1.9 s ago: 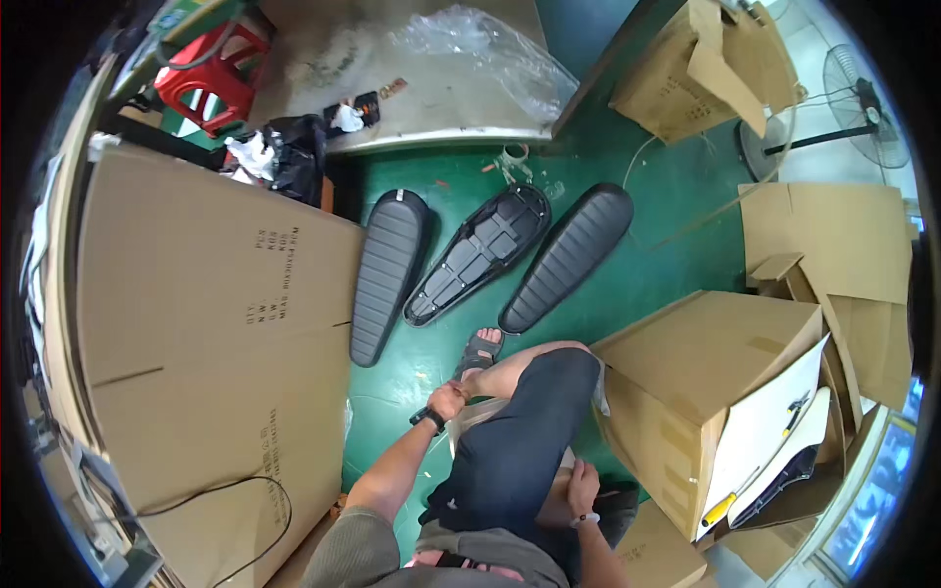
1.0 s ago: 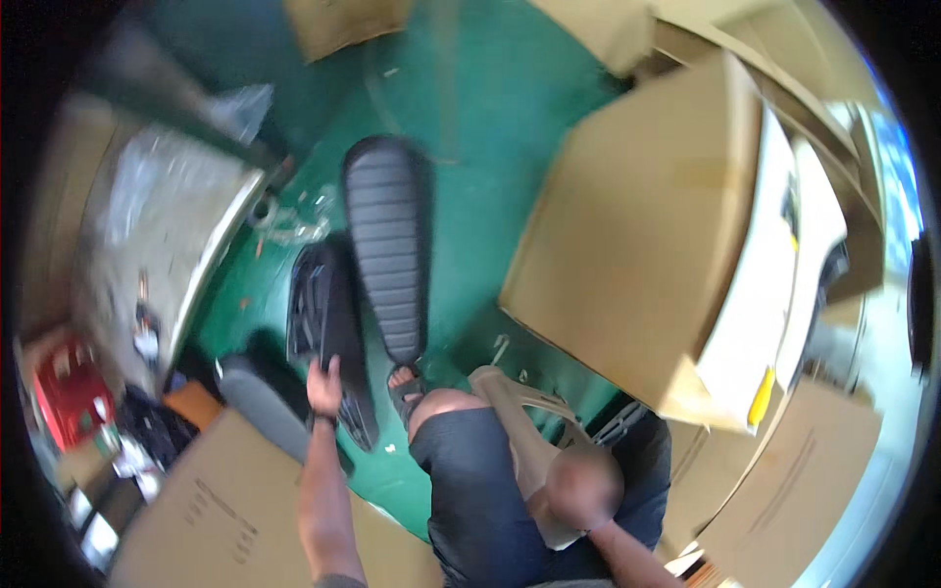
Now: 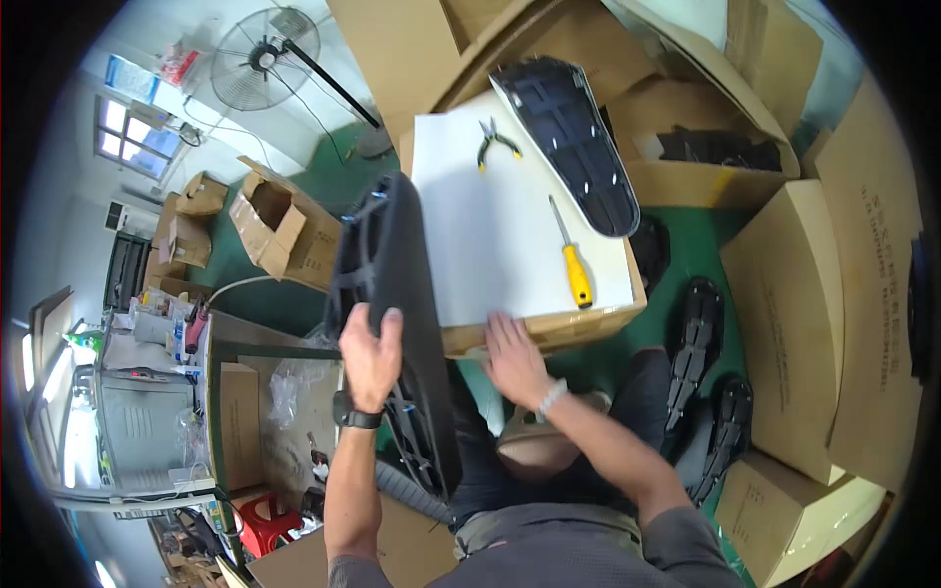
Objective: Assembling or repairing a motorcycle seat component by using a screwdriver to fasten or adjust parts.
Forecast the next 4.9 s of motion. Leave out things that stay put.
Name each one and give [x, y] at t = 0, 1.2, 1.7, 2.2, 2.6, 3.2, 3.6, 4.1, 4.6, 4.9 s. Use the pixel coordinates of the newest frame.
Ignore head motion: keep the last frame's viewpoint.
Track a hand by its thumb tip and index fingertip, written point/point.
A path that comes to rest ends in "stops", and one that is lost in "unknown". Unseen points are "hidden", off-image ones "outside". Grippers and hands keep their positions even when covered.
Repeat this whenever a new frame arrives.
black motorcycle seat with ribbed plastic base: [394, 316] [468, 303] [486, 300] [484, 305] [486, 307] [491, 305] [492, 308] [494, 308] [484, 307] [466, 320]
yellow-handled screwdriver: [570, 257] [570, 257] [580, 240] [574, 432] [533, 454] [536, 452] [546, 455] [553, 454] [582, 435] [596, 449]
left hand: [391, 311]/[384, 310] [488, 415]/[509, 406] [505, 414]/[516, 399] [504, 408]/[508, 389] [508, 409]/[510, 393] [517, 402]/[515, 393] [516, 400]/[518, 390] [515, 401]/[519, 392] [506, 402]/[513, 388] [498, 424]/[470, 402]
right hand: [484, 362]/[491, 326] [540, 406]/[545, 388] [593, 261]/[603, 242] [623, 456]/[617, 429] [585, 486]/[565, 461] [577, 482]/[568, 455] [583, 483]/[576, 462] [590, 479]/[583, 457] [605, 453]/[602, 439] [618, 466]/[624, 444]

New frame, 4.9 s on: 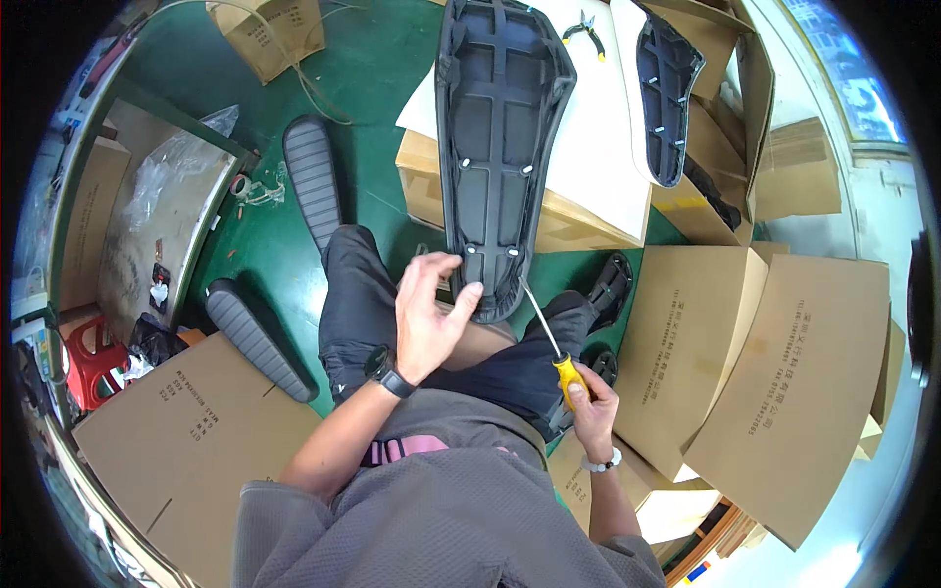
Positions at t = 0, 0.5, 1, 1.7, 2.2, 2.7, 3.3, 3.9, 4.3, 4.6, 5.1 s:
yellow-handled screwdriver: [560, 357] [575, 360] [563, 343] [559, 354] [554, 345] [568, 351] [567, 342] [558, 343] [533, 373] [583, 358] [558, 357]
left hand: [474, 288]/[446, 248] [416, 272]/[409, 254] [488, 265]/[483, 257] [497, 264]/[489, 259] [490, 259]/[484, 254] [487, 268]/[478, 257] [491, 274]/[478, 261] [485, 270]/[476, 259] [469, 311]/[471, 330] [427, 266]/[401, 231] [486, 259]/[479, 252]
right hand: [570, 383]/[571, 362] [582, 394]/[597, 372] [574, 380]/[582, 355] [566, 383]/[572, 366] [562, 373]/[571, 353] [581, 380]/[589, 361] [584, 373]/[590, 355] [573, 360]/[561, 348] [551, 397]/[551, 372] [596, 392]/[604, 365] [572, 395]/[576, 366]

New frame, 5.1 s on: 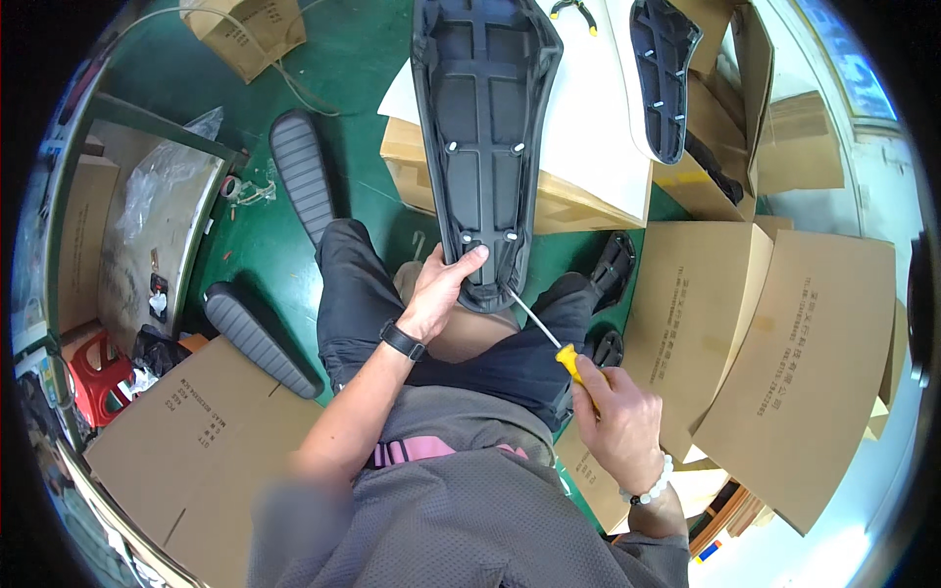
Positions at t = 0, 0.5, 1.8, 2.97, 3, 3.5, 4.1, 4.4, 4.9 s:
black motorcycle seat with ribbed plastic base: [482, 140] [485, 139] [480, 132] [476, 106] [476, 106] [477, 99] [480, 122] stops
yellow-handled screwdriver: [562, 350] [549, 355] [544, 349] [528, 317] [528, 318] [565, 293] [578, 346] [559, 350] [562, 345]
left hand: [483, 248]/[476, 240] [480, 243]/[475, 245] [471, 235]/[470, 237] [454, 252]/[469, 265] [449, 250]/[465, 264] [504, 241]/[446, 214] [463, 233]/[463, 228] [464, 239]/[463, 234] [463, 238]/[456, 232]
right hand: [577, 389]/[580, 358] [560, 394]/[565, 366] [558, 388]/[565, 362] [552, 344]/[548, 320] [552, 345]/[548, 319] [573, 325]/[572, 300] [590, 383]/[599, 356] [572, 384]/[577, 356] [565, 381]/[576, 357]

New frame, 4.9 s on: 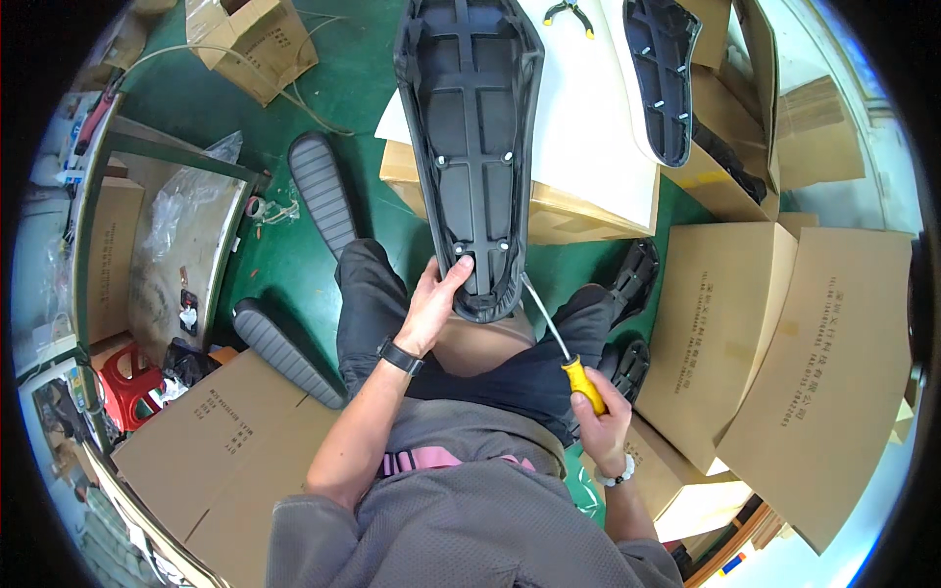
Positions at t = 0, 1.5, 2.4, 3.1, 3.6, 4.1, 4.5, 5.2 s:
black motorcycle seat with ribbed plastic base: [470, 147] [478, 148] [480, 153] [480, 153] [480, 154] [485, 142] stops
yellow-handled screwdriver: [569, 360] [549, 376] [561, 378] [557, 391] [545, 393] [547, 375] [541, 367] [541, 367]
left hand: [466, 257]/[463, 250] [465, 228]/[471, 228] [457, 258]/[433, 240] [431, 287]/[417, 262] [471, 235]/[478, 234] [480, 218]/[487, 223] [474, 223]/[490, 234] [485, 302]/[479, 282]
right hand: [572, 396]/[584, 372] [567, 407]/[572, 380] [564, 410]/[576, 384] [569, 423]/[578, 395] [555, 425]/[566, 400] [546, 403]/[562, 383] [538, 394]/[552, 372] [538, 391]/[556, 372]

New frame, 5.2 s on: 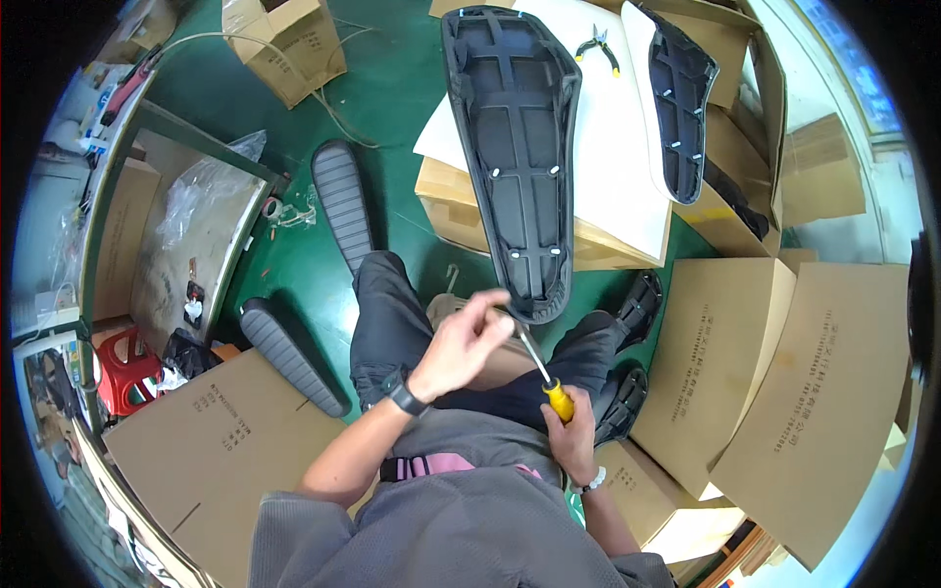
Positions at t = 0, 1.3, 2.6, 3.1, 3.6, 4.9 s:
black motorcycle seat with ribbed plastic base: [518, 159] [502, 158] [539, 171] stops
yellow-handled screwdriver: [550, 384] [619, 300] [649, 273] [666, 353] [680, 334] [665, 306]
left hand: [506, 317]/[499, 298] [540, 264]/[524, 258] [503, 249]/[533, 180] [546, 267]/[576, 208] [553, 266]/[582, 212] [554, 267]/[577, 215]
right hand: [546, 407]/[564, 389] [589, 304]/[586, 309] [625, 275]/[615, 279] [658, 383]/[677, 366] [693, 362]/[697, 353] [684, 336]/[690, 349]

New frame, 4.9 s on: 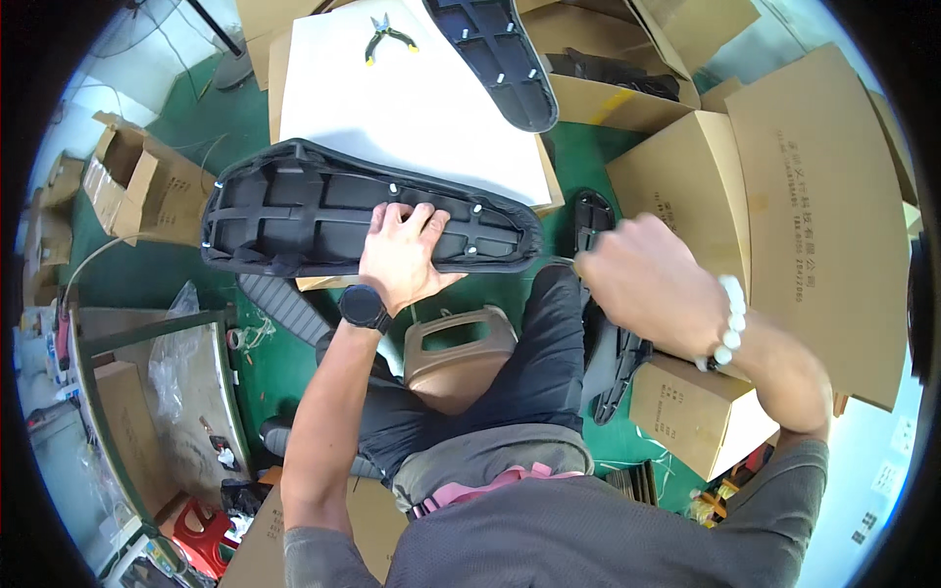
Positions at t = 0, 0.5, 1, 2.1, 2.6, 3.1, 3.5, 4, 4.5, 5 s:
black motorcycle seat with ribbed plastic base: [365, 215] [346, 214] [343, 191] [345, 212] [353, 206] [350, 209] [353, 214] [359, 216] [358, 223] [359, 226]
yellow-handled screwdriver: [566, 262] [589, 294] [568, 278] [592, 278] [572, 261] [557, 241] [559, 257] [575, 284] [594, 285] [571, 243]
left hand: [454, 275]/[444, 216] [469, 271]/[446, 207] [532, 245]/[511, 211] [527, 230]/[517, 227] [519, 251]/[512, 248] [510, 253]/[512, 245] [504, 250]/[505, 245] [420, 280]/[408, 208] [419, 260]/[414, 202] [420, 265]/[419, 208]
right hand: [603, 282]/[620, 290] [605, 321]/[600, 294] [564, 314]/[576, 288] [568, 282]/[572, 278] [557, 284]/[564, 277] [531, 257]/[535, 253] [532, 270]/[533, 277] [571, 313]/[579, 293] [615, 310]/[605, 271] [605, 256]/[584, 236]

